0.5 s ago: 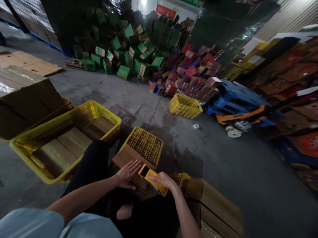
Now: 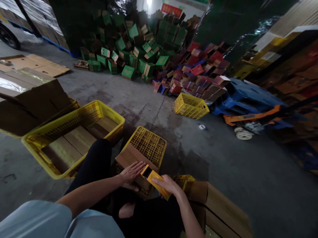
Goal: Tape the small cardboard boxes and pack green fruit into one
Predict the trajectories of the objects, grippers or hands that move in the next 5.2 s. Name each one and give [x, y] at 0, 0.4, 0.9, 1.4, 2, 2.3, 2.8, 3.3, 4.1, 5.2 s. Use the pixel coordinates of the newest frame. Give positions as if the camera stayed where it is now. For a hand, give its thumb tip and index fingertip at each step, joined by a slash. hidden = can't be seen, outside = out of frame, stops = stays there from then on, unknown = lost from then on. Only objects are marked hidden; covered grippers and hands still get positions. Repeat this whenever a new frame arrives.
yellow tape dispenser: [156, 180] [158, 185] [158, 185] [163, 190] [168, 195] [168, 197] [168, 198] [175, 205] [171, 200] [170, 193]
left hand: [139, 189]/[146, 166] [138, 189]/[146, 168] [140, 195]/[149, 171] [141, 195]/[150, 174] unknown
right hand: [154, 179]/[157, 185] [156, 182]/[158, 189] [157, 183]/[159, 191] [161, 188]/[162, 191] [165, 191]/[167, 197] [165, 193]/[168, 199] [167, 196]/[171, 203] [171, 202]/[175, 211] [164, 196]/[170, 204] [168, 188]/[172, 194]

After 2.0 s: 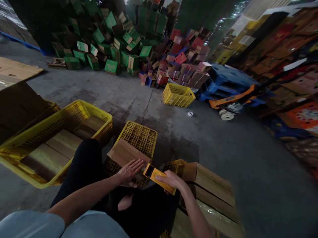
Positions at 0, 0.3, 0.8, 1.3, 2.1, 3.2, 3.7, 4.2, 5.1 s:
yellow tape dispenser: [160, 178] [160, 180] [160, 181] [165, 186] [162, 183] [161, 177] [153, 170] [137, 170] [119, 165]
small brown cardboard box: [127, 163] [127, 163] [127, 163] [126, 162] [126, 163] [128, 163] [128, 164] [120, 165] [113, 161]
right hand: [156, 176]/[158, 181] [156, 178]/[160, 183] [158, 180]/[162, 185] [162, 184]/[167, 191] [156, 180]/[161, 187] [159, 173]/[164, 178] [153, 168]/[151, 173] [141, 168]/[142, 170] [117, 164]/[123, 167]

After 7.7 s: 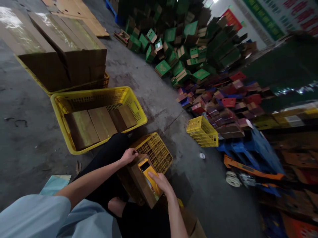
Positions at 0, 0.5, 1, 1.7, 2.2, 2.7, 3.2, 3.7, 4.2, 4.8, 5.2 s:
yellow tape dispenser: [150, 176] [149, 177] [149, 177] [151, 178] [154, 184] [159, 192] [159, 193] [163, 202] [163, 205] [165, 209] [165, 208]
small brown cardboard box: [142, 181] [142, 182] [141, 182] [144, 183] [144, 185] stops
left hand: [136, 155]/[137, 155] [138, 158]/[138, 159] [135, 161]/[140, 155] [140, 176]/[145, 160] [140, 177]/[147, 166] [137, 185]/[146, 167] [138, 193]/[150, 175] [134, 191]/[149, 174] [134, 200]/[149, 185] [135, 196]/[151, 184] [135, 194]/[150, 182]
right hand: [149, 172]/[149, 180] [148, 172]/[149, 179] [148, 172]/[149, 181] [151, 175]/[150, 183] [153, 180]/[153, 187] [156, 188]/[158, 198] [155, 189]/[158, 196] [160, 199]/[162, 205] [160, 200]/[162, 208] [162, 203]/[163, 213] [161, 203]/[164, 213]

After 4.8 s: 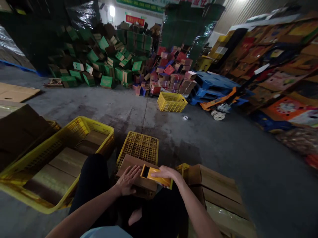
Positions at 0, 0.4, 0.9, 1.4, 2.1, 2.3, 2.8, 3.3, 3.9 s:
yellow tape dispenser: [157, 177] [156, 176] [149, 176] [150, 177] [155, 179] [155, 179] [164, 184] stops
small brown cardboard box: [137, 177] [137, 176] [132, 174] stops
left hand: [135, 191]/[141, 170] [133, 189]/[139, 169] [130, 188]/[135, 167] [135, 192]/[137, 167] [139, 196]/[143, 170] [139, 196]/[142, 170] [137, 197]/[144, 175] [143, 198]/[145, 172] [141, 202]/[149, 176]
right hand: [152, 174]/[157, 180] [152, 175]/[158, 180] [144, 174]/[151, 180] [147, 175]/[151, 181] [151, 177]/[157, 185] [151, 178]/[156, 184] [160, 182]/[164, 188] [159, 184]/[164, 190] [158, 185]/[163, 190]

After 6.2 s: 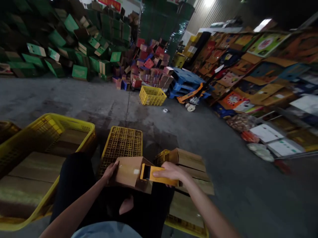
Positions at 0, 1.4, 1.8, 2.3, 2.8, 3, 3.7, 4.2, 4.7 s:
yellow tape dispenser: [158, 175] [147, 166] [147, 167] [146, 168] [153, 172] [154, 172] [161, 177] [151, 177] [150, 174]
small brown cardboard box: [131, 174] [121, 166] [122, 165] [124, 164] [125, 165] [126, 165] [127, 165] [124, 165] [123, 165]
left hand: [121, 159]/[120, 161] [113, 175]/[120, 158] [119, 176]/[125, 159] [126, 187]/[132, 159] [123, 187]/[133, 162] [127, 189]/[137, 164] [130, 192]/[139, 163] [122, 159]/[119, 147] [117, 153]/[121, 158]
right hand: [153, 174]/[162, 179] [143, 165]/[150, 171] [143, 165]/[150, 171] [143, 166]/[149, 173] [151, 169]/[156, 176] [151, 170]/[155, 176] [159, 174]/[163, 181] [147, 172]/[152, 178] [146, 171]/[150, 177]

